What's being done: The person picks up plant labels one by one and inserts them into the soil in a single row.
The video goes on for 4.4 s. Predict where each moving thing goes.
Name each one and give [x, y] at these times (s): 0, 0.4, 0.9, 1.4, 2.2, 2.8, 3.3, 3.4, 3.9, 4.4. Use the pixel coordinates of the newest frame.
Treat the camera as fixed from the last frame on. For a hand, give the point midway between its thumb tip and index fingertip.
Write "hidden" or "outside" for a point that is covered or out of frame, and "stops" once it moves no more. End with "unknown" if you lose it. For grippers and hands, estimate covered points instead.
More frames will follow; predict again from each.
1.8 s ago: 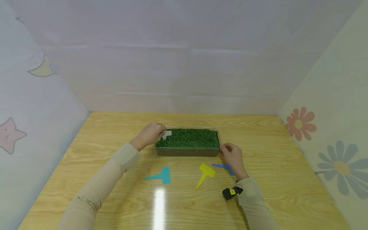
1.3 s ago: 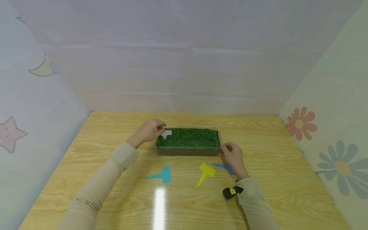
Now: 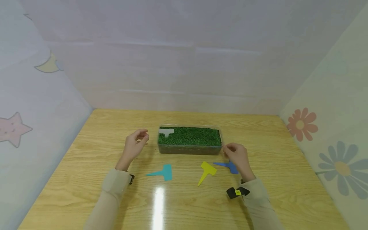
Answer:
teal T-shaped plant label: [164, 172] [164, 172] [164, 172] [164, 172] [164, 172] [165, 172] [169, 169] [169, 168] [175, 157] [180, 151]
left hand: [151, 134] [152, 134] [152, 135] [153, 137] [153, 145] [154, 147] [157, 149] [157, 149] [163, 149] [172, 150]
right hand: [225, 149] [207, 157] [186, 164] [175, 167] [170, 172] [172, 172] [175, 164] [176, 162] [182, 154] [186, 148]

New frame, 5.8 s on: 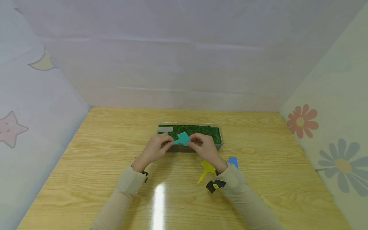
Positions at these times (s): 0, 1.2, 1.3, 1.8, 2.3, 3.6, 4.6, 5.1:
teal T-shaped plant label: [182, 140] [185, 146] [185, 146] [186, 145] [187, 139] [183, 126] [184, 129] [184, 130]
left hand: [177, 145] [189, 146] [190, 146] [189, 145] [189, 138] [187, 124] [188, 127] [188, 128]
right hand: [191, 143] [191, 145] [192, 145] [194, 143] [216, 137] [224, 141] stops

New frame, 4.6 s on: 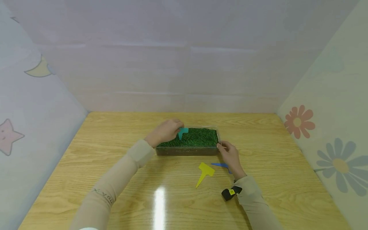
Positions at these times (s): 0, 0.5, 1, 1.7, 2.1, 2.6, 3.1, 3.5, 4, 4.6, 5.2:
left hand: [185, 130] [185, 131] [186, 132] [186, 132] [186, 132] [183, 123] [174, 124] [174, 134] [186, 149] [201, 170] [202, 182]
right hand: [221, 143] [221, 143] [221, 143] [222, 143] [222, 143] [222, 143] [222, 143] [227, 143] [232, 147] stops

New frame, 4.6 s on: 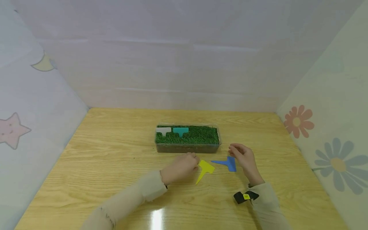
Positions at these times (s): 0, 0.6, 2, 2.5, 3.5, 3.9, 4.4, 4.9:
yellow T-shaped plant label: [205, 169] [206, 169] [207, 172] [208, 173] [211, 184] [211, 175] [212, 160] [210, 150]
left hand: [201, 167] [202, 180] [200, 175] [199, 176] [202, 181] [202, 175] [204, 165] [205, 159]

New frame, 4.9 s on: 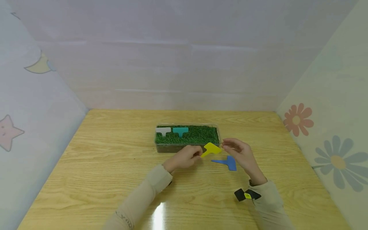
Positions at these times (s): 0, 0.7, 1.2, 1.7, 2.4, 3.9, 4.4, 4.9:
yellow T-shaped plant label: [210, 149] [209, 149] [209, 149] [209, 150] [209, 150] [207, 133] [203, 127] [198, 128]
left hand: [205, 159] [205, 158] [200, 155] [183, 145] [157, 134] [161, 135] stops
right hand: [227, 144] [215, 147] [215, 147] [215, 148] [216, 148] [212, 129] [206, 123] [200, 124]

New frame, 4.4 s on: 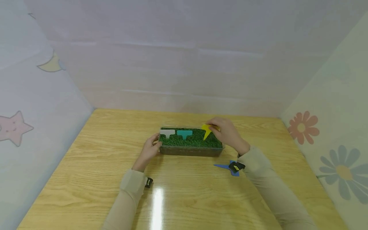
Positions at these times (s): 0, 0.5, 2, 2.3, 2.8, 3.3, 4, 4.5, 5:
yellow T-shaped plant label: [207, 130] [202, 131] stops
right hand: [210, 126] [204, 127] [202, 131] [202, 131] [202, 132] [202, 132] [205, 131] [211, 129] [222, 131]

